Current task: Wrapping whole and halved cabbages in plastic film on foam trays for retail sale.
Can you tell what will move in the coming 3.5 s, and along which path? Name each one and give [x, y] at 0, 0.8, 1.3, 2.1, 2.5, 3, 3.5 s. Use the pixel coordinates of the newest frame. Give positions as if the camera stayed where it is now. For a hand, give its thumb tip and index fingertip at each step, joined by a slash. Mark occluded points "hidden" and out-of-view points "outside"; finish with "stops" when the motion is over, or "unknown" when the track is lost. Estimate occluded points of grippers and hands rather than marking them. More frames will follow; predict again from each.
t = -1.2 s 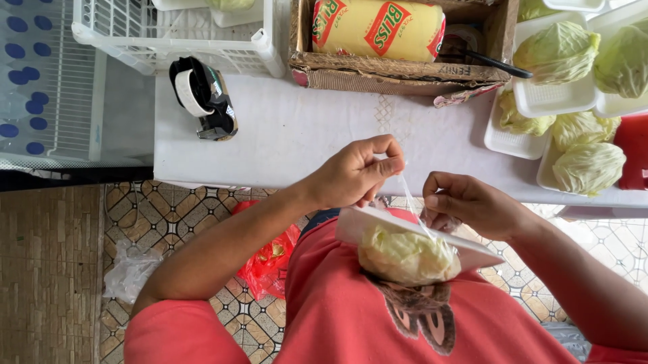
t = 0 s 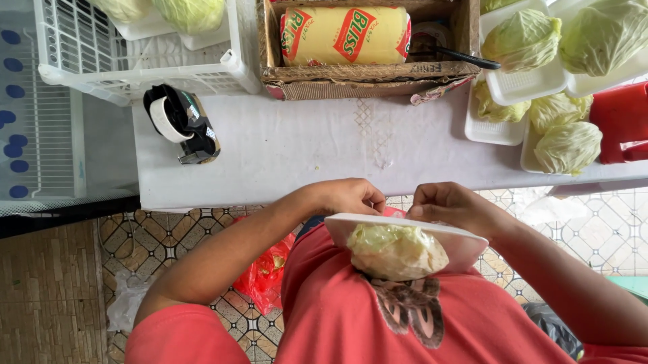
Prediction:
film-wrapped cabbage on white foam tray: [401, 246] [401, 248] [394, 246] [404, 247] [415, 220] [410, 190] [328, 184]
left hand: [383, 217]/[377, 219] [381, 226]/[376, 229] [372, 230]/[376, 221] [326, 227]/[348, 203] [335, 209]/[358, 191] [370, 185]/[338, 167] [311, 186]/[331, 171]
right hand: [410, 212]/[413, 220] [418, 220]/[417, 234] [482, 230]/[454, 193] [497, 224]/[413, 219] [491, 181]/[426, 184] [476, 166]/[412, 162] [340, 244]/[330, 191]

